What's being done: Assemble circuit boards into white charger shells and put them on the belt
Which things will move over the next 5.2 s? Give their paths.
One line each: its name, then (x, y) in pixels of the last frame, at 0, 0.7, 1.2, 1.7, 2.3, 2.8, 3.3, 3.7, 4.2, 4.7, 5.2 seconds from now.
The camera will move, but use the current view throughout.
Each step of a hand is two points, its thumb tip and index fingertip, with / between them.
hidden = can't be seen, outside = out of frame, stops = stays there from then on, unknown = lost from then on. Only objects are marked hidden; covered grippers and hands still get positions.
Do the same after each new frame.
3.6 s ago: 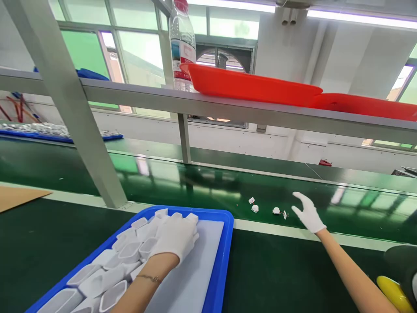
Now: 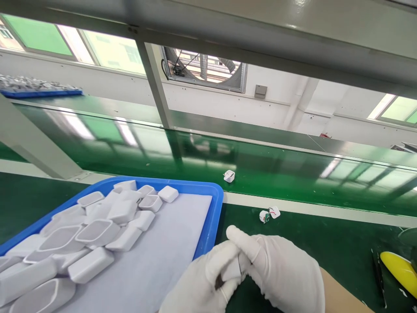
white charger shell: (233, 268) (219, 263) (213, 270) (219, 259) (300, 182) (164, 170) stops
circuit board with wired plug cap: (245, 260) (223, 234) (216, 237) (218, 231) (191, 196) (164, 163) stops
circuit board with wired plug cap: (269, 215) (269, 215) (269, 215) (269, 215) (269, 215) (265, 212) (258, 191) (253, 223) (240, 242) stops
white charger shell: (168, 194) (168, 194) (168, 194) (168, 194) (173, 187) (209, 198) (222, 221) (234, 237) (224, 244) (225, 245) (226, 248)
left hand: (235, 268)/(248, 258) (238, 245)/(226, 245) (231, 228)/(231, 250) (227, 214)/(236, 227) (164, 198)/(178, 192) (216, 205)/(207, 192) (234, 226)/(229, 222) (242, 246)/(237, 221) (235, 247)/(233, 227) (233, 248)/(235, 228) (231, 250)/(236, 230)
right hand: (241, 267)/(220, 248) (226, 270)/(231, 242) (228, 275)/(228, 234) (239, 243)/(238, 221) (286, 174)/(285, 170) (257, 212)/(258, 206) (248, 198)/(245, 184) (248, 231)/(239, 217) (238, 245)/(224, 256) (236, 249)/(233, 256) (238, 252)/(222, 236)

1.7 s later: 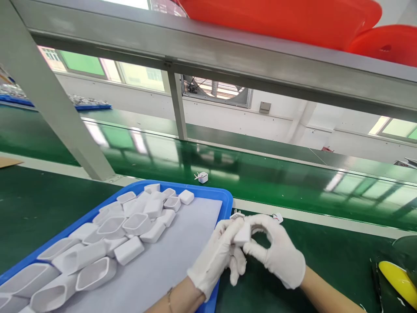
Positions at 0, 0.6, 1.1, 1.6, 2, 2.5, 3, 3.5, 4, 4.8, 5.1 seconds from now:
white charger shell: (242, 233) (300, 189) (205, 173) stops
circuit board with wired plug cap: (238, 218) (220, 189) (206, 168) stops
circuit board with wired plug cap: (277, 217) (277, 217) (271, 215) (265, 196) (262, 218) (251, 233) (251, 236) (251, 237) (237, 210) (246, 248) (251, 255)
white charger shell: (186, 197) (191, 190) (226, 199) (237, 218) (243, 235) (236, 239) (236, 241) (238, 242) (230, 227) (237, 240) (240, 249)
left hand: (240, 213)/(245, 227) (184, 200)/(194, 196) (231, 206)/(222, 195) (245, 222)/(240, 221) (250, 243)/(245, 222) (244, 243)/(243, 226) (242, 245)/(244, 228) (240, 247)/(246, 227) (240, 222)/(233, 222) (236, 241)/(235, 218) (241, 248)/(253, 220)
right hand: (248, 239)/(247, 221) (288, 184)/(287, 180) (262, 215)/(264, 210) (256, 201)/(253, 189) (257, 225)/(250, 214) (249, 237)/(239, 243) (248, 240)/(245, 245) (248, 246)/(235, 231) (246, 239)/(248, 208) (250, 229)/(241, 209) (240, 246)/(230, 232)

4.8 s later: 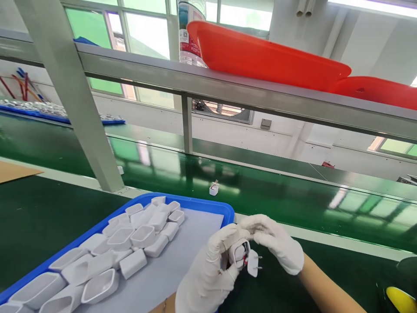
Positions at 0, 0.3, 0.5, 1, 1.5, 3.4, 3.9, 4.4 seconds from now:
circuit board with wired plug cap: (247, 259) (251, 269) (251, 270) (252, 265) (251, 269) (298, 206) stops
white charger shell: (238, 252) (241, 262) (242, 262) (242, 260) (244, 261) (297, 209) stops
white charger shell: (177, 217) (177, 217) (177, 217) (177, 217) (177, 217) hidden hidden (274, 279)
left hand: (237, 256)/(237, 230) (242, 263)/(254, 234) (245, 265)/(249, 234) stops
right hand: (250, 242)/(242, 223) (241, 260)/(231, 247) (249, 258)/(233, 252) (242, 255)/(232, 253) (244, 253)/(231, 253) (291, 197)/(290, 189) (345, 207)/(333, 196) (340, 225)/(325, 205)

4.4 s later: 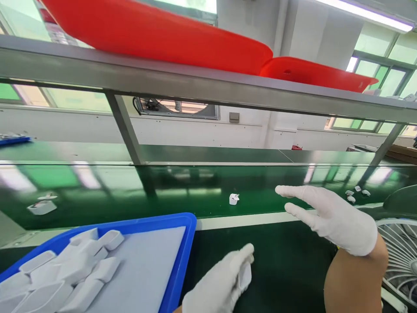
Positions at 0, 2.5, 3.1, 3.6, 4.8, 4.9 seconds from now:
white charger shell: (244, 275) hidden (218, 238) (212, 234) (210, 239) (211, 240)
circuit board with wired plug cap: hidden (277, 157) (249, 199) (235, 216) (225, 232) (225, 233)
right hand: (287, 207)/(275, 191) (279, 161)/(288, 143) (248, 189)/(249, 192) (229, 226)/(227, 215) (226, 234)/(219, 239) (225, 235)/(219, 240)

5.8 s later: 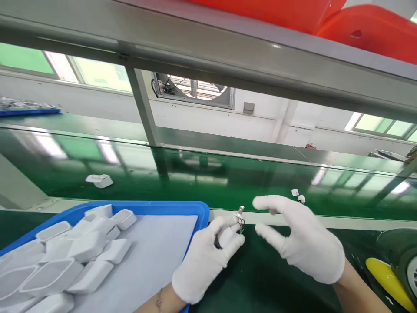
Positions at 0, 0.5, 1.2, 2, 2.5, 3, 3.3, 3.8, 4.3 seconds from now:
white charger shell: (227, 237) (223, 237) (235, 252) (234, 244) (215, 226) (233, 204) (251, 196) (251, 204) (248, 195)
circuit board with wired plug cap: (239, 220) (224, 218) (235, 269) (231, 256) (214, 208) (232, 199) (242, 201) (262, 204) (247, 182)
circuit board with wired plug cap: (298, 196) (298, 196) (298, 196) (298, 196) (248, 191) (284, 158) (338, 152) (285, 186) (266, 205)
left hand: (240, 235)/(239, 226) (239, 231)/(221, 235) (238, 255)/(241, 227) (246, 235)/(242, 227) (226, 205)/(218, 222) (246, 204)/(237, 205) (255, 197)/(256, 188) (263, 207)/(258, 190) (257, 187)/(249, 192)
right hand: (261, 225)/(254, 207) (229, 244)/(219, 232) (237, 245)/(228, 228) (226, 239)/(227, 229) (246, 191)/(248, 191) (284, 164)/(282, 158) (340, 159)/(341, 151) (253, 194)/(269, 189) (247, 186)/(252, 193)

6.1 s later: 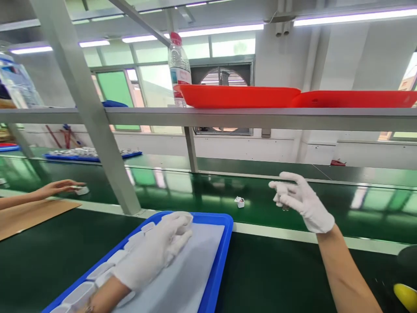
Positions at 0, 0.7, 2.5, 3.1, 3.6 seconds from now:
circuit board with wired plug cap: (281, 200) (255, 229) (250, 243) (231, 222) (233, 229)
white charger shell: hidden (240, 256) (244, 254) (231, 235) (234, 242)
right hand: (281, 197)/(283, 178) (259, 234)/(244, 223) (246, 251)/(232, 245) (235, 251)/(234, 230) (232, 254)/(234, 239)

